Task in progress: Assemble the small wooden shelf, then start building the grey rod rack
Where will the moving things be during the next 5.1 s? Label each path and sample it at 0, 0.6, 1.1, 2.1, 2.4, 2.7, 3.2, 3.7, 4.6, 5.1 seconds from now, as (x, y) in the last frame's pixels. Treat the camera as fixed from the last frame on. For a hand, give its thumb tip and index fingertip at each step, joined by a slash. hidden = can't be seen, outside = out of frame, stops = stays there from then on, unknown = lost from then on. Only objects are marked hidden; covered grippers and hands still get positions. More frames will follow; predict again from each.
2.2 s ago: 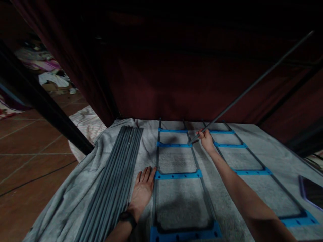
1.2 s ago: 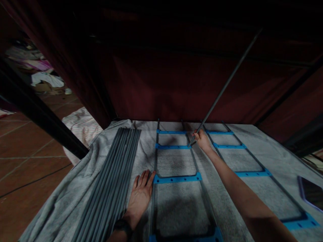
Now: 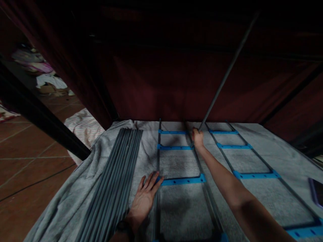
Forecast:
grey metal rod: (226, 77) (217, 77) (215, 81) stops
grey metal rod: hidden hidden hidden hidden hidden (130, 209) outside outside (253, 81) (233, 77)
left hand: (149, 190)/(164, 179) (148, 192)/(164, 179) (149, 191)/(164, 178) (124, 203)/(129, 190) (127, 196)/(128, 188) (133, 200)/(134, 195) outside (146, 174)/(147, 165) (150, 169)/(149, 159) (151, 169)/(149, 159)
right hand: (193, 127)/(195, 134) (191, 129)/(194, 135) (201, 155)/(203, 152) (211, 204)/(206, 191) (211, 204)/(207, 191) (211, 203)/(207, 191) outside/(201, 234) (263, 172)/(257, 169) (210, 117)/(212, 125) unknown

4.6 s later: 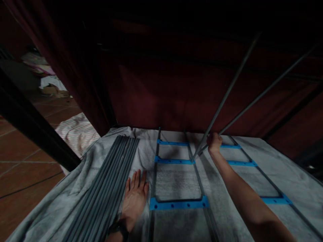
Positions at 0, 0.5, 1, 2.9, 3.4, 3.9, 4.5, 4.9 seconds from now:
grey metal rod: (260, 97) (235, 93) (216, 90) (205, 89) (206, 91) (207, 92) (208, 102) (208, 102)

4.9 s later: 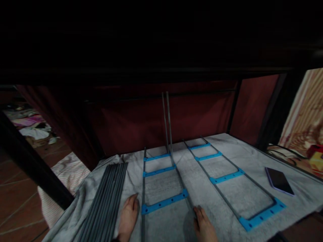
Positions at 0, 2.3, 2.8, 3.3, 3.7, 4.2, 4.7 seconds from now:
grey and blue rack side frame: (223, 172) (218, 174) (211, 179) (211, 179) (212, 179) (213, 180) (218, 180)
right hand: (197, 221)/(194, 209) (229, 216)/(220, 207) (218, 229)/(209, 216) (260, 214)/(257, 204) (262, 212)/(257, 208) (265, 212)/(260, 208) (273, 214)/(267, 208)

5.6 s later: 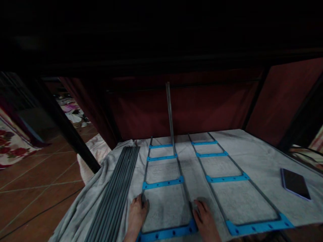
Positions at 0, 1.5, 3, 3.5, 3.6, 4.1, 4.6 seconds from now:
grey metal rod: (171, 120) (171, 152) hidden (169, 162) stops
grey metal rod: hidden (161, 146) hidden (168, 149) stops
grey and blue rack side frame: (163, 179) (117, 182) hidden hidden (123, 173) stops
grey and blue rack side frame: (224, 173) (224, 173) (243, 168) (243, 170) (244, 171) (244, 174) (242, 173)
left hand: (144, 200)/(142, 195) (96, 194)/(96, 189) unknown
right hand: (196, 210)/(194, 202) (130, 240)/(131, 223) (286, 176)/(288, 178) unknown

